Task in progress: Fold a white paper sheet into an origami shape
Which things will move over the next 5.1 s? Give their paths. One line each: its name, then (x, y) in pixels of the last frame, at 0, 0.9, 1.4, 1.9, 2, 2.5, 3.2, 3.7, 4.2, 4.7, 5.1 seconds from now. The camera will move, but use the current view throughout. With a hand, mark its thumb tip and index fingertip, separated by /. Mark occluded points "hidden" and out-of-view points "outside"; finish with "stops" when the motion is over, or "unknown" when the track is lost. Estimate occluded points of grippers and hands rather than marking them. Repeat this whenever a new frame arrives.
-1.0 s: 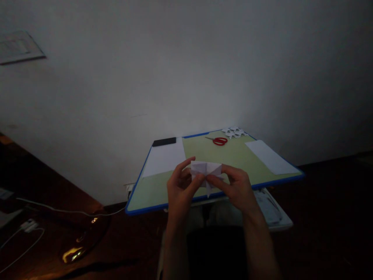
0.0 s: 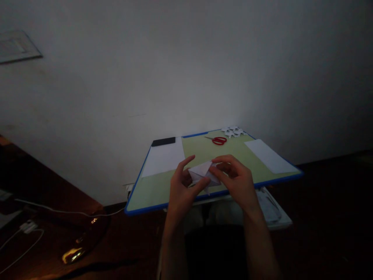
white folded origami paper: (204, 174) (200, 175) (199, 175) (198, 173) (197, 172) (200, 172) (205, 179) (208, 181) stops
left hand: (211, 178)/(195, 157) (210, 176)/(204, 172) (208, 176)/(202, 169) (205, 173)/(199, 169) (205, 173)/(199, 169) (208, 174)/(202, 169) (210, 176)/(207, 171) (212, 179)/(210, 171) (213, 180)/(211, 174) (213, 180)/(211, 174) (212, 182)/(211, 172)
right hand: (210, 169)/(213, 164) (211, 175)/(211, 176) (214, 178)/(211, 182) (210, 178)/(209, 180) (210, 176)/(208, 175) (211, 170)/(211, 171) (211, 171)/(209, 163) (210, 169)/(207, 167) (209, 170)/(207, 169) stops

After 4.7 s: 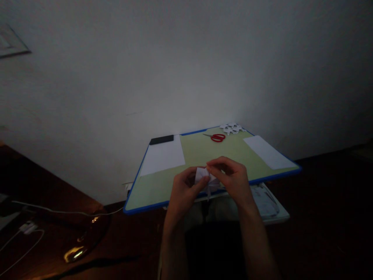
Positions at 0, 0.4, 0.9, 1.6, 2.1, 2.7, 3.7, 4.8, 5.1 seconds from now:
white folded origami paper: (206, 179) (208, 179) (208, 179) (205, 177) (206, 176) (205, 179) (203, 175) (202, 172) (202, 169)
left hand: (212, 178)/(210, 172) (210, 180)/(210, 169) (213, 180)/(210, 171) (211, 176)/(202, 165) (213, 179)/(198, 166) (214, 182)/(198, 166) (207, 177)/(194, 162) (205, 173)/(201, 169) (203, 175)/(205, 171)
right hand: (207, 168)/(207, 165) (208, 167)/(208, 166) (209, 167)/(208, 166) (206, 171)/(204, 164) (205, 173)/(207, 175) (204, 174)/(210, 177) (203, 171)/(206, 176) (205, 172)/(202, 174) (207, 175)/(207, 170)

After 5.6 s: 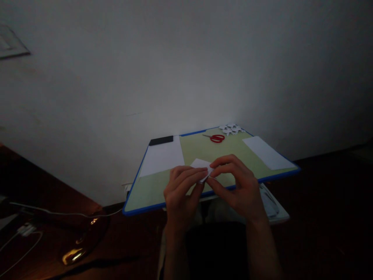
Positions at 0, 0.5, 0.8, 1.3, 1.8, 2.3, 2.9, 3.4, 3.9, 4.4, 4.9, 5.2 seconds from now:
white folded origami paper: (202, 168) (203, 169) (205, 170) (206, 176) (202, 184) (201, 178) (203, 180) (202, 180) (201, 181) (202, 179) (205, 177) (205, 175)
left hand: (205, 179)/(212, 174) (206, 178)/(214, 174) (207, 179)/(214, 175) (208, 181)/(214, 179) (208, 183)/(212, 184) (201, 172)/(201, 176) (200, 174)/(200, 178) (201, 175)/(201, 178) (200, 175)/(200, 178) (201, 172)/(200, 178) (206, 174)/(206, 173) (209, 175)/(205, 166)
right hand: (208, 178)/(211, 178) (215, 175)/(215, 177) (216, 175)/(216, 178) (213, 179)/(213, 174) (213, 182)/(214, 182) (215, 168)/(215, 161) (229, 174)/(239, 173) (226, 171)/(242, 171) (232, 168)/(234, 175) (226, 161)/(228, 171) (211, 169)/(211, 168) (212, 169)/(209, 167)

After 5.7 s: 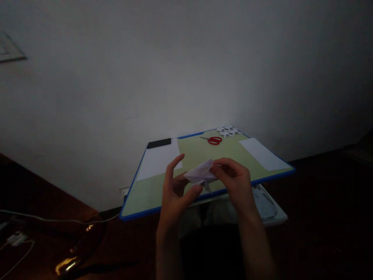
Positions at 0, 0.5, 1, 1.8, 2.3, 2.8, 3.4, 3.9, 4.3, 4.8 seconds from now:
white folded origami paper: (202, 173) (197, 172) (196, 178) (201, 185) (200, 180) (199, 180) (199, 179) (198, 180) stops
left hand: (202, 185)/(182, 156) (199, 177)/(192, 172) (200, 176)/(197, 175) (209, 182)/(205, 179) (207, 179)/(205, 179) (206, 178)/(202, 173) (205, 178)/(201, 173) (202, 178)/(198, 173) (202, 177)/(197, 173) (200, 177)/(195, 172)
right hand: (208, 167)/(210, 168) (204, 171)/(210, 172) (211, 176)/(210, 163) (212, 180)/(209, 179) (208, 173)/(210, 175) (207, 172)/(208, 171) (206, 170)/(207, 171) (205, 172)/(203, 170) (204, 172)/(201, 171) (204, 171)/(204, 177)

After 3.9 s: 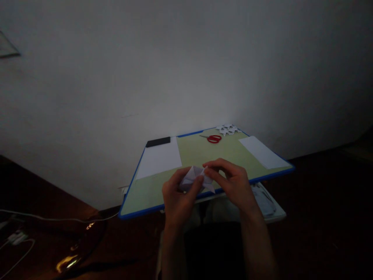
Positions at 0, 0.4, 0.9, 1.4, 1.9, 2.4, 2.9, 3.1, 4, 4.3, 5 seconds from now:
white folded origami paper: (198, 179) (196, 178) (195, 178) (195, 174) (197, 177) (198, 181) (197, 183) (197, 184) (199, 188) (195, 176) (196, 172)
left hand: (202, 177)/(198, 172) (202, 175)/(197, 171) (200, 175)/(195, 171) (202, 177)/(196, 165) (203, 177)/(198, 172) (203, 179)/(198, 175) (201, 183)/(198, 178) (201, 185)/(200, 180) (202, 188)/(200, 183) (197, 177)/(192, 173) (201, 177)/(190, 169)
right hand: (205, 171)/(203, 168) (204, 171)/(201, 169) (204, 170)/(204, 176) (207, 167)/(206, 173) (203, 174)/(207, 176) (205, 175)/(206, 182) (206, 181)/(210, 185) (206, 182)/(208, 185) (212, 183)/(208, 190) (204, 182)/(207, 186) (204, 176)/(210, 182)

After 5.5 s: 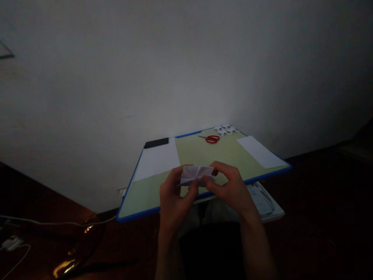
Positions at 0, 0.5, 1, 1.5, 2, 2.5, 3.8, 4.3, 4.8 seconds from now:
white folded origami paper: (197, 174) (197, 174) (195, 178) (194, 179) (187, 169) (187, 166) (194, 176) stops
left hand: (198, 180)/(193, 171) (199, 177)/(192, 173) (197, 181)/(189, 173) (196, 181)/(187, 174) (192, 171)/(176, 170) (192, 171)/(175, 162) (199, 178)/(185, 171) (200, 180)/(186, 172) (198, 179)/(188, 173)
right hand: (204, 176)/(209, 182) (203, 177)/(208, 181) (203, 179)/(204, 183) (206, 179)/(206, 186) (201, 177)/(198, 162) (198, 172)/(202, 174) (201, 173)/(200, 172) (200, 173)/(199, 176) (200, 177)/(198, 172)

